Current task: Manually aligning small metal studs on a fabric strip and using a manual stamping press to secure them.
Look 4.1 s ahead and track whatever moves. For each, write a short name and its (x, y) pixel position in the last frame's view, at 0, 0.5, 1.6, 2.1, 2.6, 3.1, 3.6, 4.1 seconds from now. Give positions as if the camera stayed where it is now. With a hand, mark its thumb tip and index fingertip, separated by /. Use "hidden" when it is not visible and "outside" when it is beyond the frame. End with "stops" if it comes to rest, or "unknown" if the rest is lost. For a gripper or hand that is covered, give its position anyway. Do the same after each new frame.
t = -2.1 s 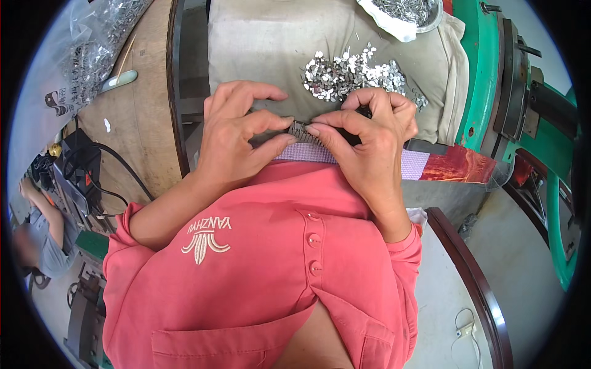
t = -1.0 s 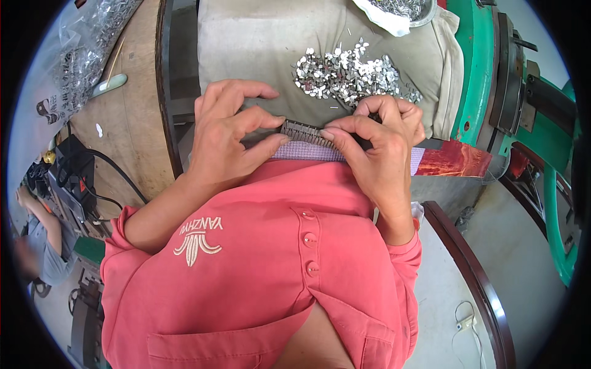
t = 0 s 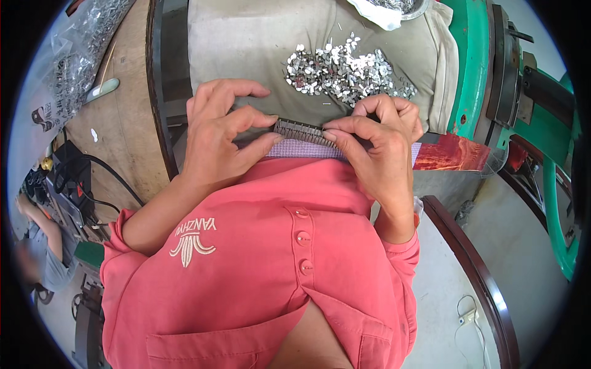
grooved metal jig bar: (305, 132) (306, 133) (313, 134) (314, 135) (313, 134) (319, 138) (324, 137) (324, 137)
left hand: (265, 138)/(264, 124) (266, 138)/(263, 124) (263, 137)/(261, 124) (262, 139)/(260, 125) (260, 139)/(258, 125) (278, 139)/(265, 128) (265, 128)/(266, 115) outside
right hand: (332, 137)/(335, 129) (339, 139)/(346, 132) (350, 142)/(356, 135) (356, 143)/(361, 138) (373, 133)/(378, 129) (408, 51)/(411, 44) (396, 126)/(402, 122) (386, 133)/(396, 128)

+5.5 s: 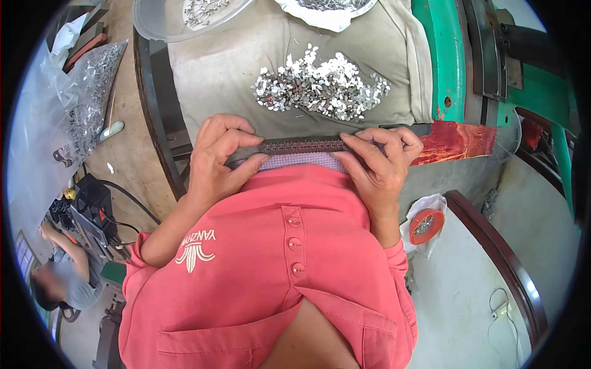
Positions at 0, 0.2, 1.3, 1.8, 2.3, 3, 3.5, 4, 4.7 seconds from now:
grooved metal jig bar: (302, 145) (303, 144) (303, 144) (304, 142) (289, 148) (290, 140) (302, 139) (303, 162) (443, 125)
flat dark metal cover bar: (410, 130) (410, 130) (404, 128) (362, 137) (293, 142) (295, 150) (306, 148) (306, 154) (409, 106)
left hand: (259, 159)/(253, 144) (260, 158)/(255, 142) (262, 157)/(257, 141) (264, 155)/(257, 139) (257, 144)/(248, 143) (264, 152)/(252, 150) (266, 152)/(253, 143) (266, 168)/(269, 150) (387, 102)/(419, 87)
right hand: (336, 155)/(346, 137) (337, 155)/(348, 138) (407, 145)/(414, 132) (369, 155)/(379, 138) (320, 155)/(316, 135) (323, 161)/(320, 139) (336, 152)/(345, 133) (336, 164)/(341, 148) (442, 140)/(464, 132)

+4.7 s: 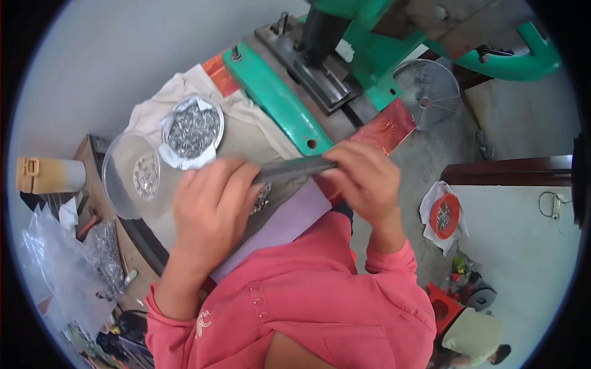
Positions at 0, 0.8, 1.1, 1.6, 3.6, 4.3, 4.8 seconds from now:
grooved metal jig bar: (294, 173) (370, 133) (353, 111) (322, 76) (327, 83) stops
flat dark metal cover bar: (294, 167) (373, 132) (356, 109) (325, 73) (330, 81) stops
green press handwheel: (503, 54) (503, 54) (503, 54) (503, 54) (530, 81) hidden hidden
left hand: (252, 189)/(251, 171) (345, 109)/(339, 105) (342, 138)/(349, 122) (325, 123)/(336, 92) (330, 113)/(294, 63) (327, 115)/(295, 62) (326, 119)/(293, 68)
right hand: (323, 173)/(329, 155) (370, 148)/(381, 140) (359, 137)/(368, 125) (360, 93)/(358, 81) (543, 81)/(533, 64) unknown

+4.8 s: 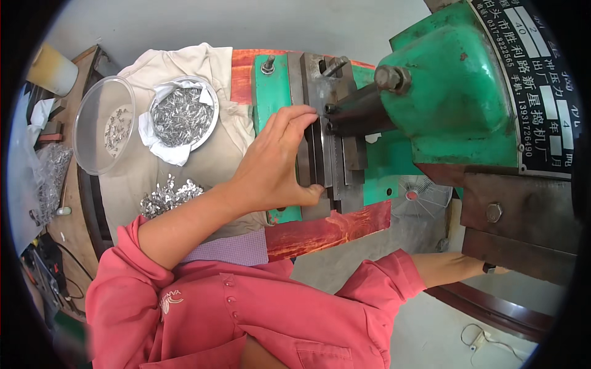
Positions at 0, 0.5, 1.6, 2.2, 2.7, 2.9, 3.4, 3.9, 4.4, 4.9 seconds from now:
grooved metal jig bar: (331, 159) (327, 161) (334, 167) (334, 167) (334, 167) (334, 167) (334, 167) (334, 167) (334, 152) (339, 128)
flat dark metal cover bar: (335, 159) (331, 161) (339, 167) (339, 167) (339, 167) (339, 167) (339, 167) (339, 167) (340, 151) (345, 128)
green press handwheel: hidden (531, 241) (543, 237) (536, 224) (537, 224) (541, 257) (537, 226) (518, 211) (520, 214) (523, 214)
left hand: (312, 184)/(314, 119) (307, 180)/(309, 121) (474, 216)/(477, 204) (473, 221)/(476, 205) (501, 243)/(504, 224) (513, 258)/(515, 243) (506, 243)/(509, 225) (319, 212)/(341, 171) (319, 172)/(318, 107) (327, 145)/(326, 84)

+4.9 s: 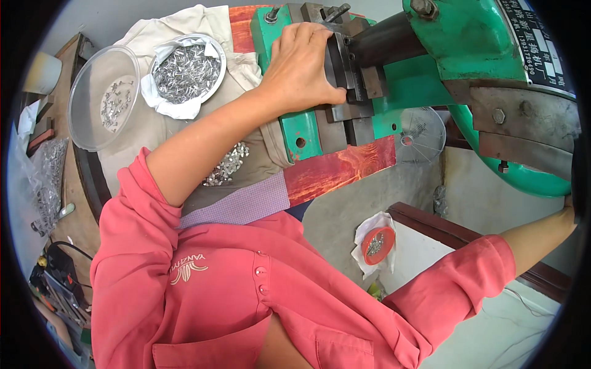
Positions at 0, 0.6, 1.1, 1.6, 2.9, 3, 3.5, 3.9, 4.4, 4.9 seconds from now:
grooved metal jig bar: (345, 68) (352, 67) (349, 69) (346, 66) (346, 92) (347, 93) (344, 94) (346, 95) (348, 88) (352, 90)
flat dark metal cover bar: (351, 68) (357, 67) (353, 69) (351, 66) (351, 92) (352, 93) (348, 94) (350, 95) (352, 89) (357, 91)
green press handwheel: (522, 166) (528, 174) (519, 170) (519, 163) (532, 179) (533, 180) (542, 182) (541, 183) (503, 193) (503, 193)
left hand: (334, 86)/(330, 29) (339, 86)/(334, 30) (338, 88)/(331, 32) (330, 85)/(320, 30) (330, 111)/(325, 50) (330, 114)/(325, 52) (330, 117)/(323, 56) (328, 116)/(327, 55) (332, 119)/(333, 50) (307, 133)/(312, 82)

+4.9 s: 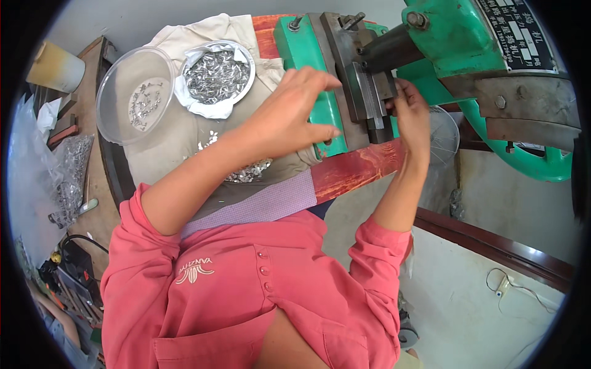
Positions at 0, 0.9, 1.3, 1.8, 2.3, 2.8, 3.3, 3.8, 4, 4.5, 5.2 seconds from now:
grooved metal jig bar: (367, 93) (380, 100) (417, 171) (247, 63) (150, 64) (129, 59) (158, 71) (241, 209) (233, 217) (224, 220) (233, 218)
flat dark metal cover bar: (371, 94) (384, 99) (415, 165) (245, 59) (144, 73) (147, 89) (301, 185) (318, 175) (299, 175) stops
left hand: (332, 133)/(334, 86) (312, 367)/outside outside (222, 234)/(231, 196) (123, 83)/(133, 89) (108, 82)/(108, 76) (119, 104)/(136, 97) (222, 214)/(211, 219) (215, 221)/(203, 222) (208, 236)/(196, 218) (201, 232)/(195, 221)
right hand: (393, 85)/(386, 77) (387, 129)/(389, 128) (408, 202)/(402, 181) (287, 96)/(277, 87) (163, 61)/(164, 49) (183, 65)/(181, 55) (328, 167)/(323, 165) (338, 165)/(343, 157) (297, 181)/(300, 173) (232, 202)/(232, 200) (224, 186)/(227, 184)

